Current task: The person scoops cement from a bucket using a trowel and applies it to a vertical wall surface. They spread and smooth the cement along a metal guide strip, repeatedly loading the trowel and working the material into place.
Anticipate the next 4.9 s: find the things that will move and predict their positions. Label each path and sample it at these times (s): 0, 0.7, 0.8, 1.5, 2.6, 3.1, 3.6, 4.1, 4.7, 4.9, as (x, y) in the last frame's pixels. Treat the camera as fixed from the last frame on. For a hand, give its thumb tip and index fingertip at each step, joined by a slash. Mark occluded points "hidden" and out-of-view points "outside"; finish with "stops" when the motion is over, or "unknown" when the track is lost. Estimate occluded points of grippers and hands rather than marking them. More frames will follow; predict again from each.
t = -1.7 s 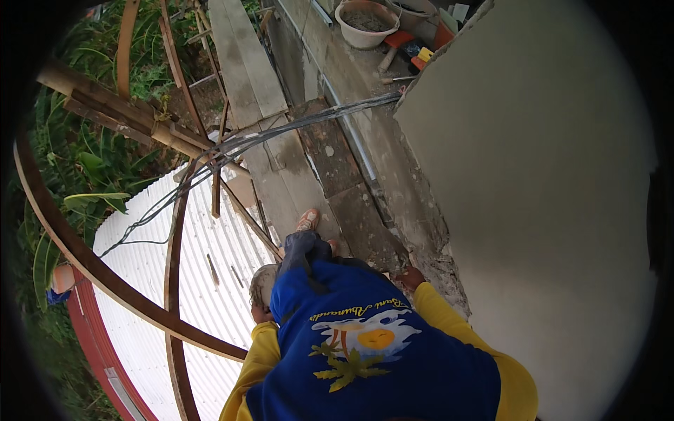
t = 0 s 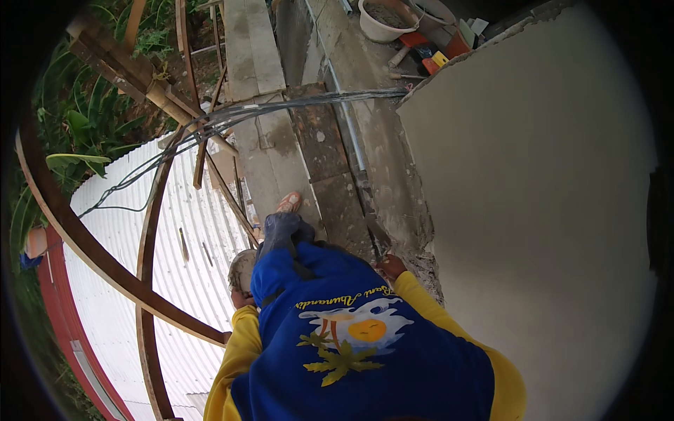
small cement bucket: (243, 272) (239, 262) (241, 261) (240, 263) (246, 267) (237, 249) (234, 236) (244, 254) (253, 267) (254, 261)
wooden-handled trowel: (376, 253) (376, 252) (376, 255) (376, 238) (345, 156) (331, 81) (341, 82) (342, 90) (334, 79) (332, 75)
left hand: (228, 281)/(237, 289) (225, 275)/(231, 276) (227, 273)/(233, 274) (231, 275)/(235, 276) (237, 276)/(245, 279) (244, 263)/(238, 271) (224, 266)/(235, 266) (238, 280)/(249, 279) (244, 287)/(255, 283) (240, 281)/(250, 276)
right hand: (372, 265)/(384, 254) (369, 267)/(377, 258) (369, 268)/(378, 260) (369, 261)/(381, 250) (352, 190)/(361, 182) (331, 112)/(341, 112) (329, 90)/(337, 91) (328, 93)/(336, 93) (322, 81)/(330, 82) (326, 78)/(334, 75)

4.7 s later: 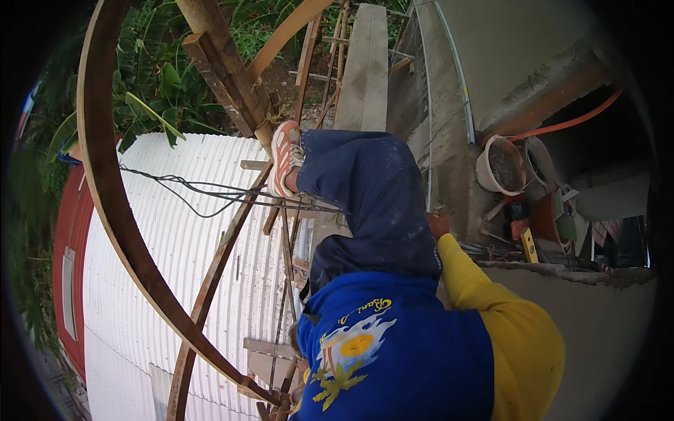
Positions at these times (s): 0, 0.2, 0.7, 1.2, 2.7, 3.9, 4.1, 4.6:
small cement bucket: (294, 337) (298, 333) (271, 299) (256, 221) (332, 56) (369, 13) (381, 8) (400, 18)
wooden-handled trowel: (437, 210) (436, 205) (434, 192) (422, 165) (439, 195) hidden hidden (400, 91)
left hand: (279, 349)/(290, 350) (278, 343)/(289, 344) (252, 304)/(264, 305) (216, 210)/(228, 214) (319, 8)/(321, 19) outside outside (407, 8)/(398, 11)
right hand: (427, 211)/(433, 213) (431, 207)/(438, 205) (422, 198)/(431, 200) (410, 175)/(417, 181) (428, 197)/(436, 206) (421, 114)/(428, 126) (419, 104)/(427, 116) (382, 74)/(379, 85)

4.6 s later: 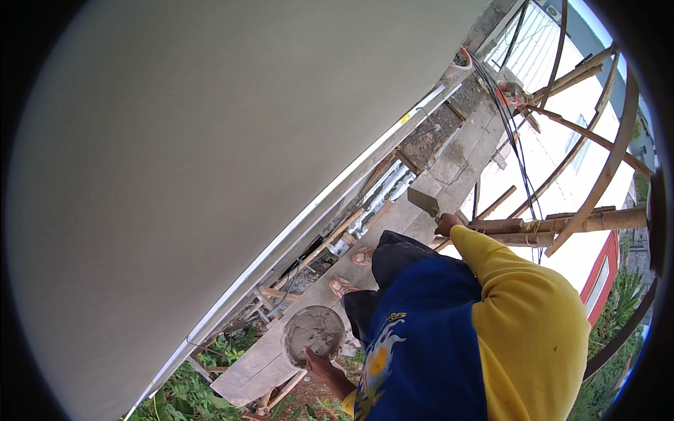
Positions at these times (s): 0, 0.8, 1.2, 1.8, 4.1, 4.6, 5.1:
small cement bucket: (313, 336) (386, 231) (421, 206) stops
wooden-handled trowel: (425, 204) (457, 238) (471, 229) (461, 222) (453, 227) (451, 225) (432, 218)
left hand: (303, 348)/(313, 349) (396, 239)/(388, 253) (426, 210)/(421, 219) (404, 197)/(402, 203) unknown
right hand: (435, 234)/(441, 224) (437, 245)/(440, 249) (452, 238)/(456, 240) (443, 231)/(445, 228) (437, 237)/(438, 236) (436, 237)/(437, 235) (432, 237)/(431, 241)

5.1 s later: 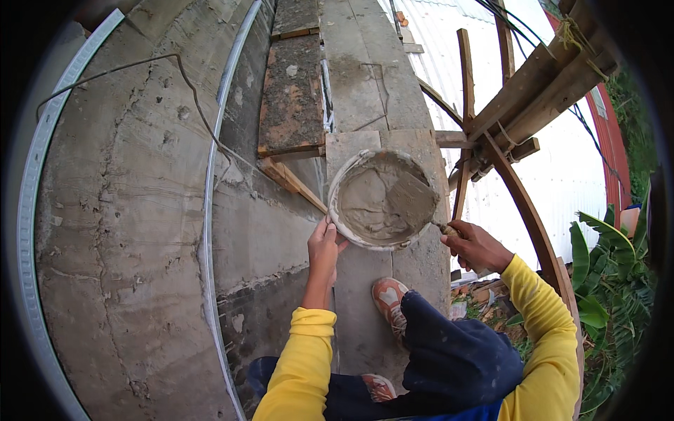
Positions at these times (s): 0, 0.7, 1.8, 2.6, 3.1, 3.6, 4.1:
wooden-handled trowel: (413, 200) (399, 210) (412, 205) (415, 206) (417, 206) (388, 197) (216, 131)
bent metal rod clamp: (153, 59) (153, 59) (153, 59) (157, 71) (113, 244) (88, 222) (88, 222)
left hand: (334, 222)/(336, 214) (343, 253)/(342, 243) (148, 107)/(137, 77) (134, 76)/(125, 71) (84, 177)/(74, 171) (71, 179)/(53, 143) (119, 253)/(101, 229)
right hand: (445, 238)/(450, 240) (421, 258)/(430, 256) (414, 263)/(420, 260) (418, 263)/(423, 262) (419, 261)/(423, 260) (400, 259)/(405, 255) (241, 184)/(250, 179)

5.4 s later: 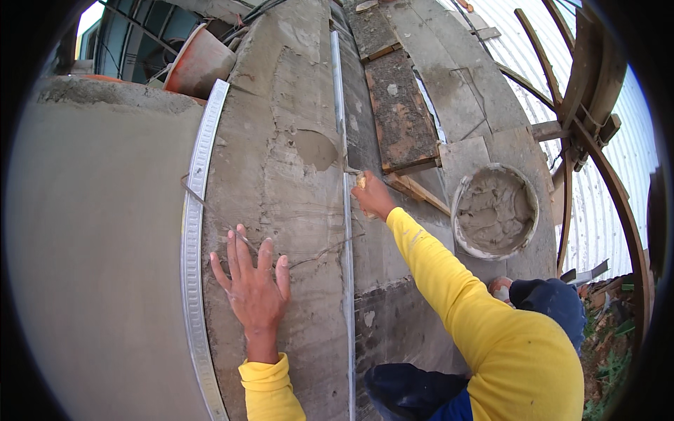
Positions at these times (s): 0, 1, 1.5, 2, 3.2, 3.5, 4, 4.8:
wooden-handled trowel: (345, 158) (324, 153) (310, 138) (312, 180) (323, 138) (395, 145) (488, 198) (476, 207)
left hand: (280, 259)/(265, 243) (283, 260)/(269, 243) (285, 259)/(269, 243) (285, 256)/(270, 239) (288, 248)/(274, 231) (278, 261)/(264, 243) stops
right hand: (351, 190)/(360, 180) (339, 198)/(346, 182) (324, 178)/(330, 164) (344, 214)/(347, 200) (340, 186)/(347, 170) (408, 207)/(419, 188) (494, 229)/(504, 230) (475, 252)/(485, 249)

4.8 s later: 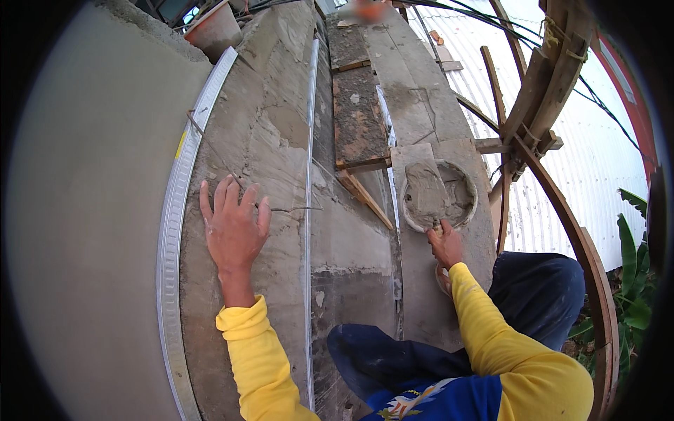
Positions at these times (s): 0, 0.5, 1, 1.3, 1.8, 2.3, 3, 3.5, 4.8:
wooden-handled trowel: (427, 193) (309, 169) (315, 159) (309, 164) (299, 139) (303, 134) (291, 155) (283, 109) (437, 198)
right hand: (425, 230)/(433, 231) (317, 208)/(325, 200) (320, 199)/(330, 187) (313, 198)/(322, 188) (304, 186)/(310, 173) (309, 184)/(315, 174) (324, 180)/(324, 174) (305, 141)/(311, 133) (445, 216)/(455, 219)

